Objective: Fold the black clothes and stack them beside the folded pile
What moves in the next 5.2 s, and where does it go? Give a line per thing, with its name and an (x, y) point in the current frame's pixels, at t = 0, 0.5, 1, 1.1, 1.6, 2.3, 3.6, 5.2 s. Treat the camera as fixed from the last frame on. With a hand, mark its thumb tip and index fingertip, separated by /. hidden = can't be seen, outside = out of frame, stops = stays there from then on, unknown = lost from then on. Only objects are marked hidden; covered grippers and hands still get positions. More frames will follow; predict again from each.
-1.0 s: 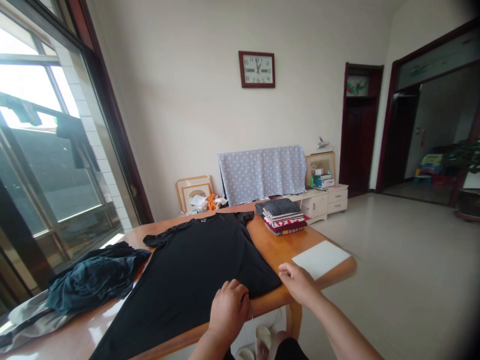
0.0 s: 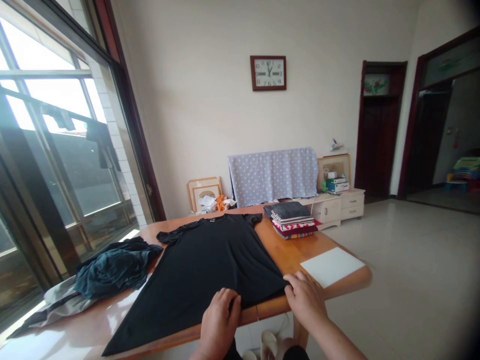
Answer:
black T-shirt: (206, 270) (208, 269) (211, 270) (209, 270) (207, 270) (206, 270) (212, 256) hidden
left hand: (237, 298)/(238, 307) (186, 318)/(188, 323) (120, 329)/(114, 329) (116, 330)/(112, 335) (138, 313)/(138, 311) (164, 313)/(166, 305) (192, 268)/(191, 263) unknown
right hand: (293, 287)/(284, 280) (278, 282)/(275, 278) (274, 282)/(272, 282) (274, 283)/(273, 282) (270, 280)/(268, 281) (277, 281)/(275, 285) (255, 243)/(255, 246) unknown

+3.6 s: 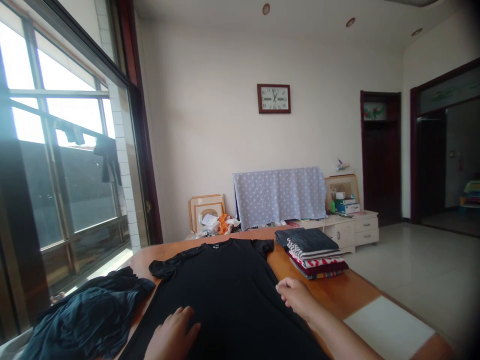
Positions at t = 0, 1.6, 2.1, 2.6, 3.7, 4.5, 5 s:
black T-shirt: (221, 305) hidden (219, 283) (216, 281) (216, 286) stops

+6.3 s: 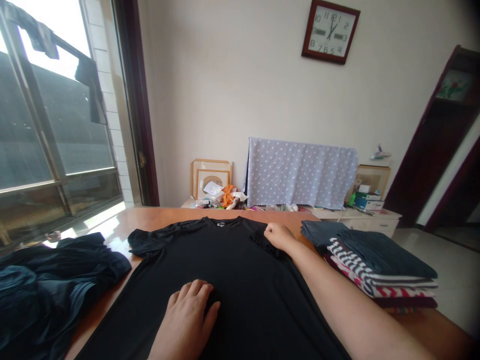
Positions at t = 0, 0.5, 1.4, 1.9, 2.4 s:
black T-shirt: (219, 288) (218, 288) (220, 289) (219, 290) (203, 347)
left hand: (217, 301)/(216, 293) (216, 302)/(216, 294) (217, 301)/(217, 292) (215, 303)/(216, 294) (183, 280)/(185, 282)
right hand: (268, 235)/(268, 237) (262, 231)/(263, 233) (270, 242)/(273, 243) (264, 240)/(262, 242) (192, 333)/(185, 344)

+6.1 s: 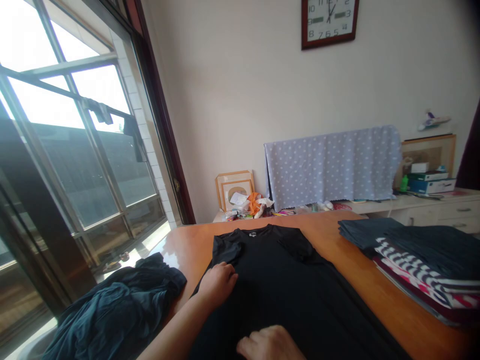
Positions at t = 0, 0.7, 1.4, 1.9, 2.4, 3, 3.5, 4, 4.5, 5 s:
black T-shirt: (270, 300) (268, 314) (263, 298) (268, 294) (269, 301) (268, 294) outside outside outside outside
left hand: (237, 275)/(236, 279) (237, 309)/(236, 301) (216, 248)/(215, 249) unknown

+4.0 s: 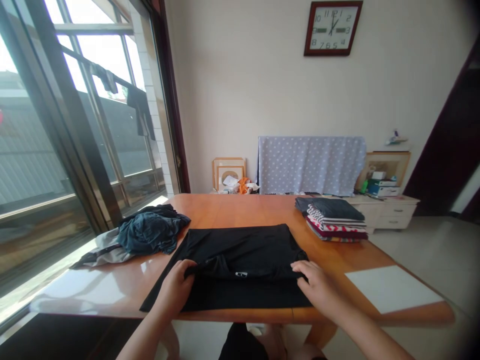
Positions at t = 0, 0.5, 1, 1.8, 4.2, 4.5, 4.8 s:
black T-shirt: (239, 265) (240, 267) (239, 269) (240, 270) (247, 245) (249, 250) (247, 251)
left hand: (191, 275)/(197, 266) (203, 280)/(204, 266) (192, 301)/(200, 292) (177, 272)/(176, 276) (203, 219)/(202, 218) (198, 223)/(196, 222) (190, 239)/(190, 243)
right hand: (304, 281)/(292, 273) (289, 285)/(283, 268) (302, 299)/(294, 298) (288, 294)/(285, 296) (289, 217)/(289, 215) (288, 225)/(287, 222) (281, 242)/(280, 240)

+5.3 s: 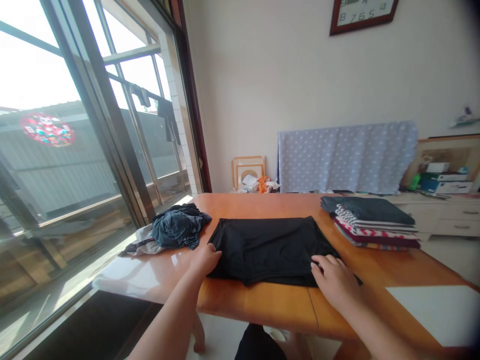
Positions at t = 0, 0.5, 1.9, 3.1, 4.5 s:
black T-shirt: (269, 250) (268, 249) (263, 248) (268, 249) (254, 250)
left hand: (221, 251)/(215, 255) (217, 250)/(211, 247) (232, 261)/(231, 261) (234, 264)/(231, 263) (202, 250)/(205, 246)
right hand: (317, 264)/(313, 258) (322, 262)/(317, 257) (349, 257)/(350, 265) (345, 269)/(342, 269) unknown

